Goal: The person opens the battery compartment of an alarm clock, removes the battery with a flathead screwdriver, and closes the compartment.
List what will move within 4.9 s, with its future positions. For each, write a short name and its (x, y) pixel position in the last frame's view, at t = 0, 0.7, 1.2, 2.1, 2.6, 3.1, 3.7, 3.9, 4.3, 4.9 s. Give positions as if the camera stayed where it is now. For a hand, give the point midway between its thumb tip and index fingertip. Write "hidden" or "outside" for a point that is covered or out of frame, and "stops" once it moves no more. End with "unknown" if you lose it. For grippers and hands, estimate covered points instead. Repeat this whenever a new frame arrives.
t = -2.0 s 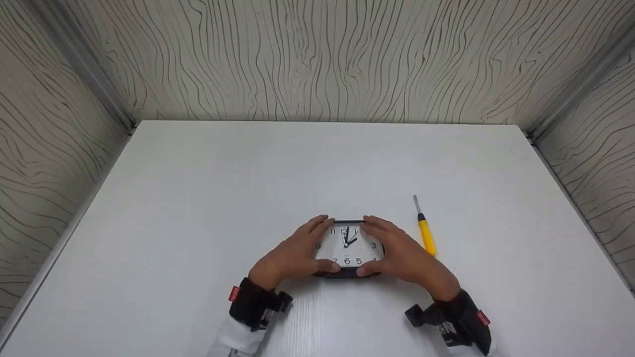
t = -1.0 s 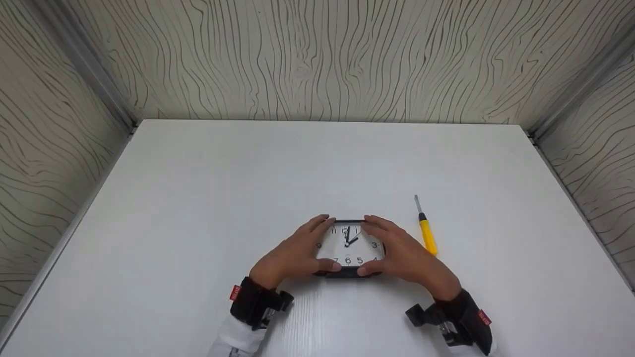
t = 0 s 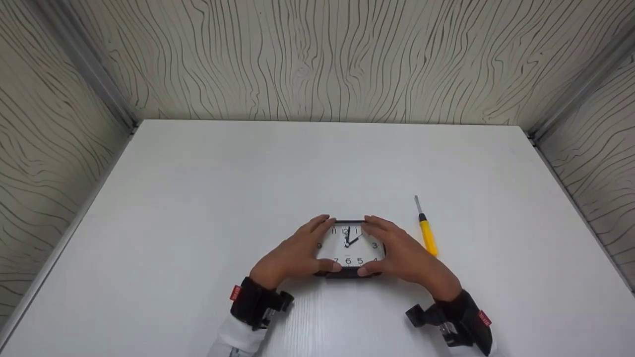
right hand: (367, 257) (366, 257) (366, 257) (373, 259) (375, 256) (376, 256) stops

